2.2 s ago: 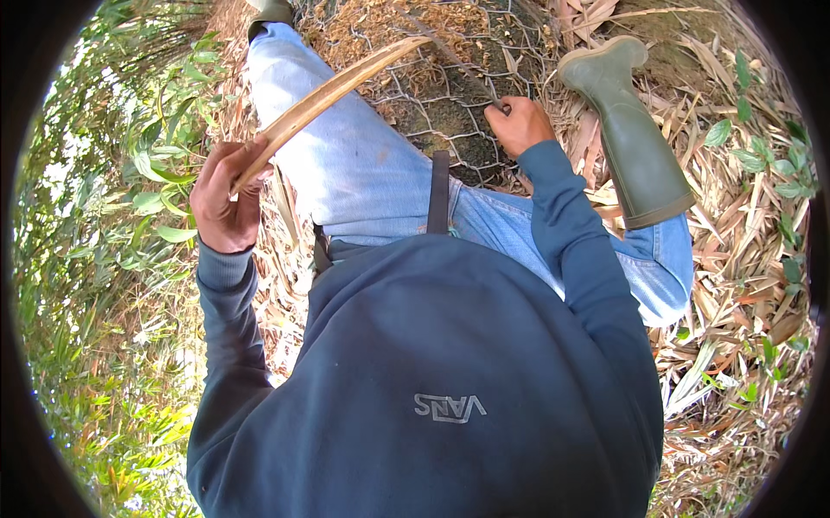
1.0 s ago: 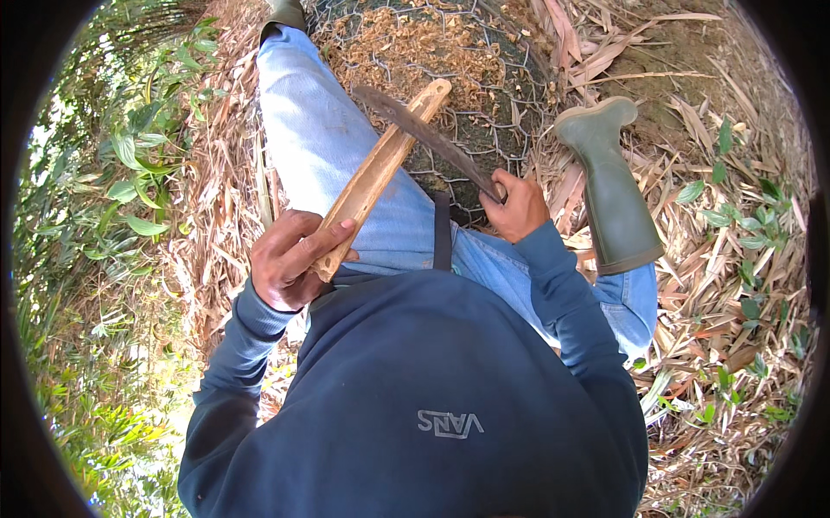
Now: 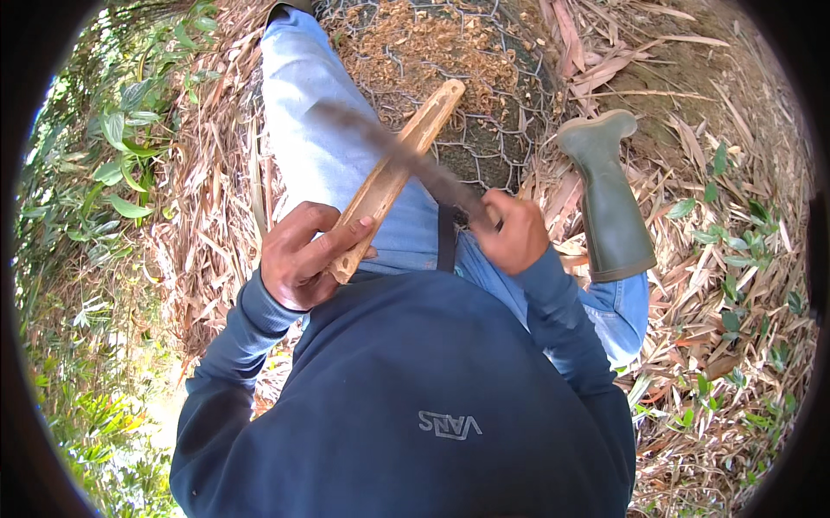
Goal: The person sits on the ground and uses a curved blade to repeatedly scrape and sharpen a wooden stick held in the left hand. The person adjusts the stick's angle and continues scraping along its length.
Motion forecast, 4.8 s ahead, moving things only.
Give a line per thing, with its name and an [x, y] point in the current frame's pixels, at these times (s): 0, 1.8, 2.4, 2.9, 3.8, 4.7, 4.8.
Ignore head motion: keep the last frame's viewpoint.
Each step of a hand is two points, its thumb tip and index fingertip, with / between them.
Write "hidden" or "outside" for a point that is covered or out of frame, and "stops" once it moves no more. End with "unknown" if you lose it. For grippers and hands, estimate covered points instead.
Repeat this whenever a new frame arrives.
flat wooden stick: [396, 170] [393, 158] [399, 168] [398, 160] [470, 193] [469, 185] [476, 177]
curved machete with holes in the blade and a wooden handle: [424, 168] [434, 120] [474, 132] [449, 118] [541, 110] [568, 122] [574, 123]
left hand: [366, 249]/[368, 216] [360, 238]/[352, 211] [368, 246]/[357, 211] [376, 238]/[363, 206] [455, 276]/[482, 252] [475, 116]/[467, 123] [481, 110]/[473, 114]
right hand: [475, 209]/[487, 207] [475, 165]/[486, 166] [488, 170]/[495, 169] [482, 171]/[491, 168] [520, 159]/[519, 177] [542, 159]/[535, 178] [546, 161]/[539, 179]

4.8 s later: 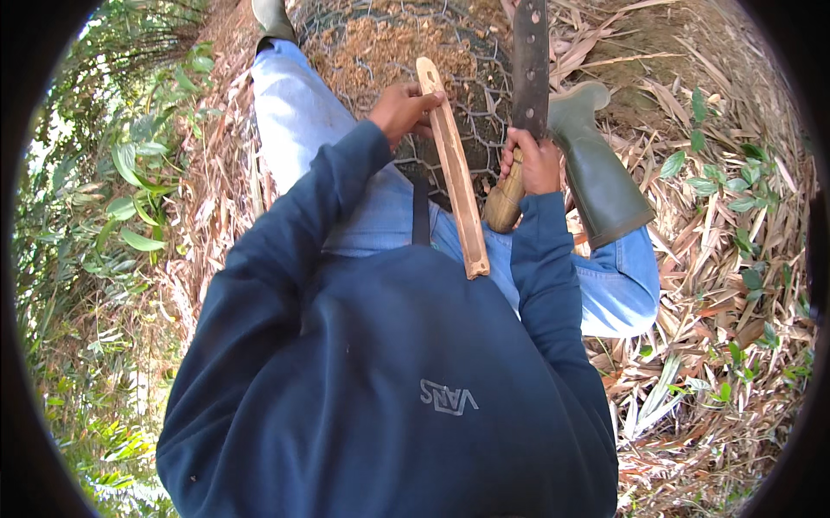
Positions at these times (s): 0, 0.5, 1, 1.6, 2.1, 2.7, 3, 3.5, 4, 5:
flat wooden stick: [451, 158] [404, 43] [358, 54] [374, 96] [379, 95] [379, 98] [379, 102] [386, 113] [393, 118] [397, 113]
curved machete with holes in the blade and a wooden handle: [530, 88] [544, 88] [481, 64] [392, 90] [410, 86] [438, 83] [447, 83] [398, 106] [388, 122] [437, 96]
left hand: [442, 95]/[438, 103] [380, 1]/[377, 0] [287, 37]/[288, 42] [296, 121]/[296, 125] [295, 122]/[292, 125] [295, 123]/[293, 132] [303, 124]/[302, 130] [323, 140]/[322, 124] [321, 154]/[329, 142] [317, 146]/[323, 137]
right hand: [513, 129]/[511, 149] [524, 127]/[519, 146] [475, 135]/[481, 140] [431, 143]/[442, 143] [441, 127]/[450, 129] [458, 119]/[465, 125] [467, 120]/[473, 124] [436, 161]/[445, 158] [431, 164]/[442, 165] [450, 137]/[459, 139]

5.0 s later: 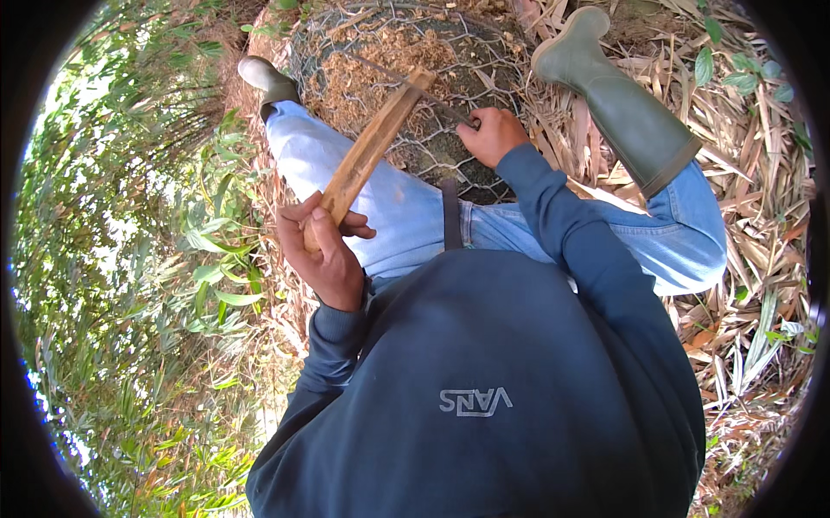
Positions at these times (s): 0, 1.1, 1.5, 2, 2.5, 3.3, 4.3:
flat wooden stick: [371, 145] [350, 143] [343, 150] [341, 149] [344, 156] [354, 165] [348, 163]
curved machete with holes in the blade and a wooden handle: [425, 95] [421, 101] [412, 137] [407, 165] [462, 138] [478, 134] [466, 134]
left hand: [313, 208]/[319, 195] [296, 185]/[299, 175] [303, 180]/[304, 169] [302, 187]/[299, 181] [301, 198]/[300, 191] [313, 212]/[311, 205] [307, 206]/[309, 200]
right hand: [455, 129]/[468, 126] [464, 133]/[473, 129] [475, 170]/[489, 166] [482, 186]/[493, 175] [523, 170]/[532, 160] [542, 168]/[550, 157] [530, 162]/[537, 151]

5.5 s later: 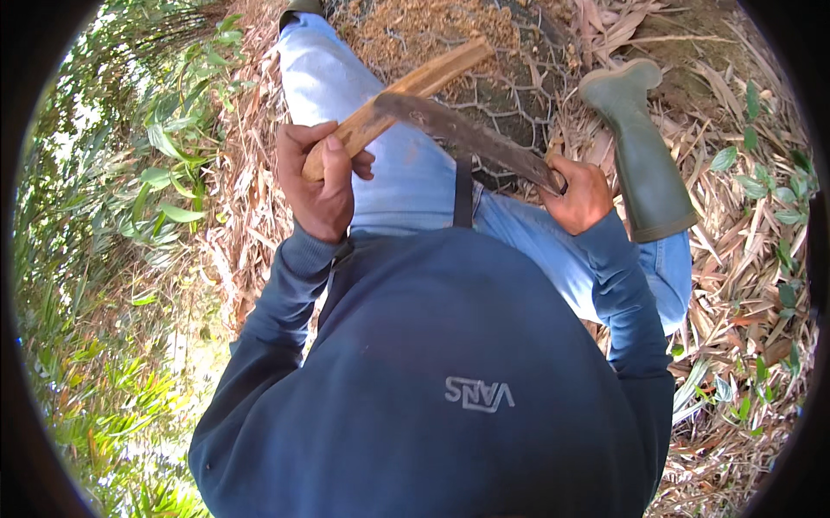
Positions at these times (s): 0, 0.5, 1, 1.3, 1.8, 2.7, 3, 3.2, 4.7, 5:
flat wooden stick: [397, 97] [391, 107] [390, 101] [390, 93] [380, 87] [358, 66] [381, 66] [381, 77] [381, 94] [368, 78]
curved machete with holes in the blade and a wooden handle: [476, 137] [474, 140] [494, 119] [492, 127] [509, 113] [520, 109] [589, 91] [562, 86] [467, 99] [513, 75]
left hand: [332, 134]/[330, 128] [320, 137]/[319, 129] [306, 135]/[309, 124] [302, 124]/[302, 116] [286, 117]/[289, 110] [241, 114]/[264, 98] [256, 117]/[280, 113] [272, 111]/[302, 105] [322, 135]/[320, 121] [286, 107]/[295, 99]
right hand: [539, 182]/[546, 170] [530, 186]/[538, 177] [539, 178]/[546, 167] [544, 175]/[553, 166] [549, 165]/[557, 158] [556, 175]/[564, 169] [572, 153]/[575, 147] [549, 147]/[557, 150] [502, 151]/[511, 149] [528, 132]/[530, 141]

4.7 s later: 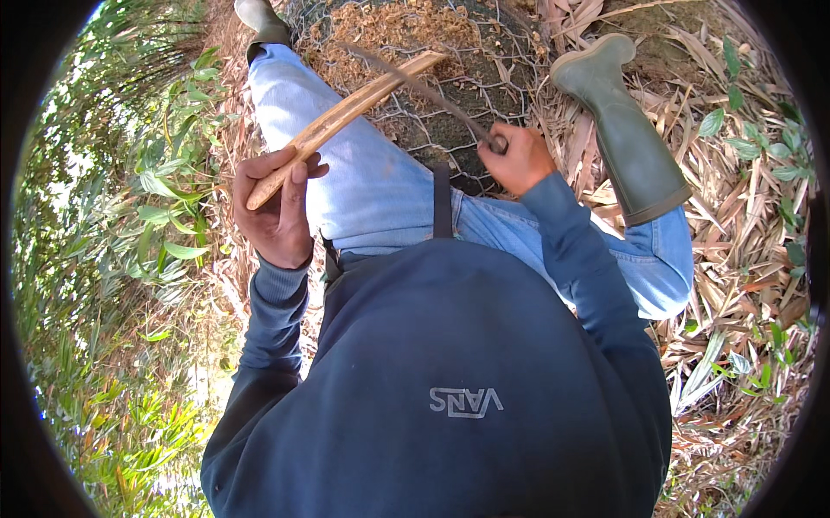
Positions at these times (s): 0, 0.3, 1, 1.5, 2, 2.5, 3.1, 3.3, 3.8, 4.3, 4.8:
flat wooden stick: [342, 114] [328, 99] [320, 101] [328, 104] [332, 101] [347, 108] [349, 111] [357, 125] [353, 139] [364, 141] [360, 141]
curved machete with holes in the blade and a wooden handle: [441, 101] [485, 70] [329, 136] [424, 96] [453, 100] [364, 140] [473, 68] [403, 130] [473, 112] [417, 132] [447, 96]
left hand: [291, 164]/[288, 150] [253, 142]/[262, 131] [269, 145]/[268, 126] [264, 150]/[265, 133] [263, 150]/[262, 131] [287, 161]/[286, 138] [295, 159]/[297, 134] [323, 172]/[326, 150] [338, 193]/[332, 175] [354, 202]/[341, 191] [351, 198]/[338, 186]
right hand: [482, 149]/[493, 146] [507, 126]/[511, 135] [408, 184]/[420, 167] [454, 141]/[464, 136] [481, 140]/[491, 136] [446, 178]/[459, 165] [499, 126]/[510, 121] [468, 178]/[477, 169] [493, 143]/[504, 140] [471, 171]/[483, 166] [486, 146]/[494, 141]

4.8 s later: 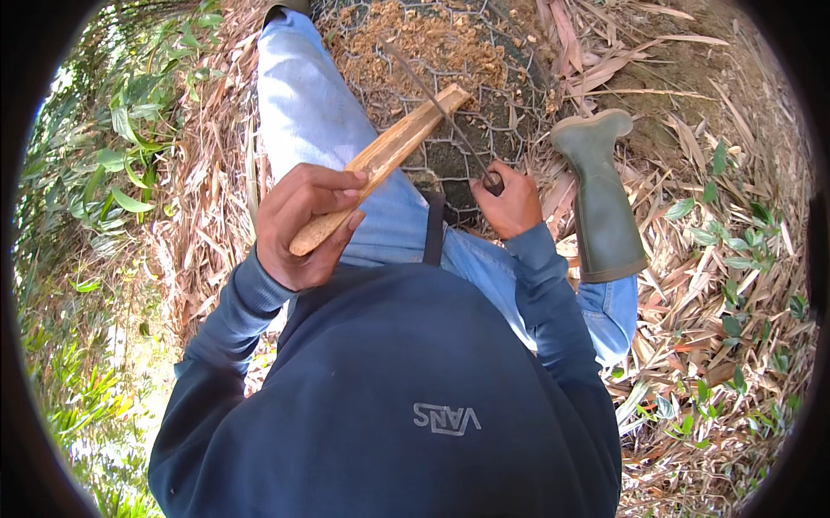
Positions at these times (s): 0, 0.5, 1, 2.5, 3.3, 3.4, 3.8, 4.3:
flat wooden stick: [383, 159] [382, 161] [368, 146] [344, 134] [370, 153] [372, 150] [398, 153] [390, 158]
curved machete with holes in the blade and a wooden handle: [454, 127] [472, 125] [476, 130] [478, 116] [438, 116] [475, 96] [390, 173] [444, 136]
left hand: [356, 213]/[351, 201] [356, 213]/[349, 205] [340, 193]/[330, 184] [304, 165]/[303, 158] [326, 215]/[324, 213] [327, 214]/[325, 212] [323, 237]/[328, 236] [321, 242]/[329, 240]
right hand: [477, 184]/[485, 181] [480, 164]/[494, 168] [480, 171]/[489, 173] [484, 168]/[496, 171] [456, 170]/[466, 165] [473, 154]/[483, 153] [453, 224]/[464, 215] [470, 189]/[485, 188]

